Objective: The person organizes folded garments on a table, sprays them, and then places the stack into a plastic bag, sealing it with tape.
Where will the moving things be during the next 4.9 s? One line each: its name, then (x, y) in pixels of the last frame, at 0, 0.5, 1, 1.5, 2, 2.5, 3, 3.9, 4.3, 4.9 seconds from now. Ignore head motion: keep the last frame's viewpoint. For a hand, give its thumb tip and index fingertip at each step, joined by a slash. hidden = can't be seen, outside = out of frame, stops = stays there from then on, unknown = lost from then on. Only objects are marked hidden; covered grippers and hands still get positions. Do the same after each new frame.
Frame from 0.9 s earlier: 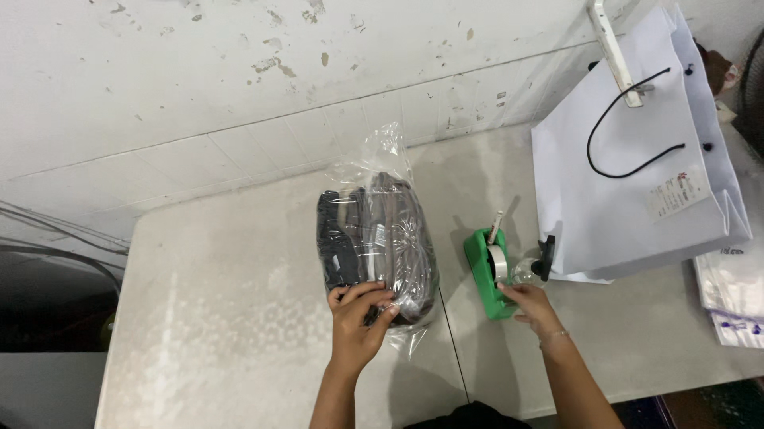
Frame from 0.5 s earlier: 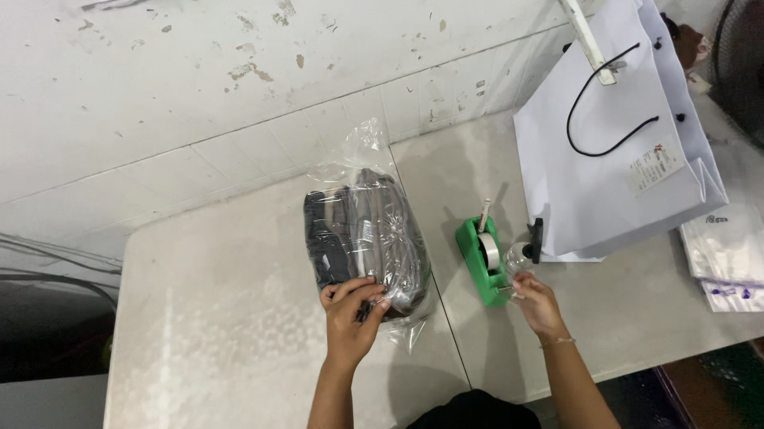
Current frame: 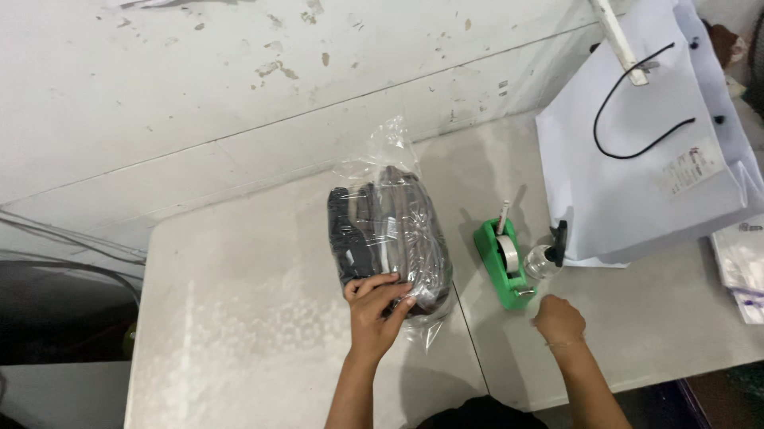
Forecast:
folded clothes in clear plastic bag: (388, 243) (382, 243) (379, 240) (388, 248) (370, 269) (334, 277) stops
strip of clear tape: (536, 305) (413, 294) (401, 281) hidden hidden hidden hidden hidden hidden hidden
left hand: (415, 306)/(411, 297) (406, 298)/(415, 299) (394, 296)/(393, 278) (425, 318)/(396, 273) (337, 357)/(322, 337) (358, 363)/(318, 347) (359, 365)/(319, 358) (345, 325)/(345, 323) (337, 334)/(346, 330) (345, 335)/(337, 323)
right hand: (541, 326)/(541, 326) (414, 307)/(419, 304) (410, 280)/(421, 280) (431, 182)/(424, 180) (462, 247)/(446, 239) (421, 313)/(374, 279) (360, 329)/(346, 314) (362, 344)/(372, 326) (360, 339)/(348, 306) (409, 312)/(403, 284)

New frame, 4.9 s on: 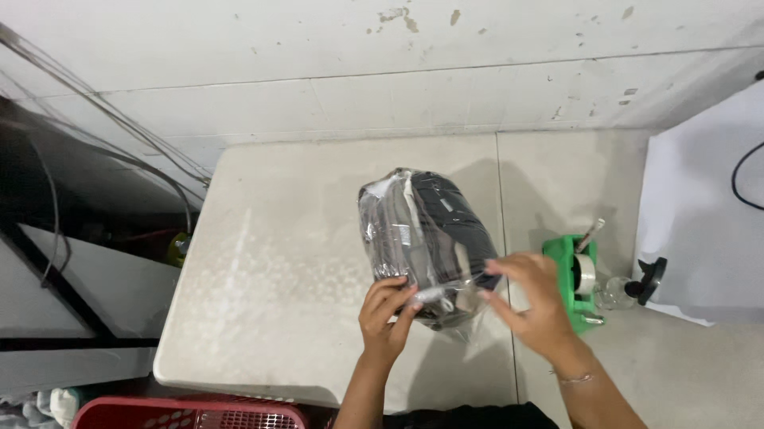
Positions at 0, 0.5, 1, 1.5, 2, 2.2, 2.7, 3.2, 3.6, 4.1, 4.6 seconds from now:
folded clothes in clear plastic bag: (426, 247) (433, 247) (438, 248) (439, 246) (430, 240) (426, 232) (416, 239) (393, 259) (361, 287) (425, 281) (425, 281)
strip of clear tape: hidden hidden (592, 327) (521, 333) (421, 291) (418, 287) hidden hidden hidden hidden hidden
left hand: (420, 308)/(415, 294) (409, 303)/(396, 291) (410, 303)/(404, 294) (417, 300)/(413, 297) (413, 297)/(417, 298) (410, 295)/(416, 296) (417, 295)/(412, 269) (318, 319)/(303, 267) (273, 283)/(298, 268) (319, 279)/(307, 268) (411, 308)/(403, 280)
right hand: (487, 304)/(490, 275) (585, 301)/(589, 312) (593, 343)/(604, 355) (521, 353)/(526, 346) (426, 302)/(427, 301) (423, 290)/(430, 293) (448, 269)/(473, 228) (450, 244)/(436, 224) (430, 242)/(439, 242) (545, 298)/(545, 292) (594, 312)/(601, 321)

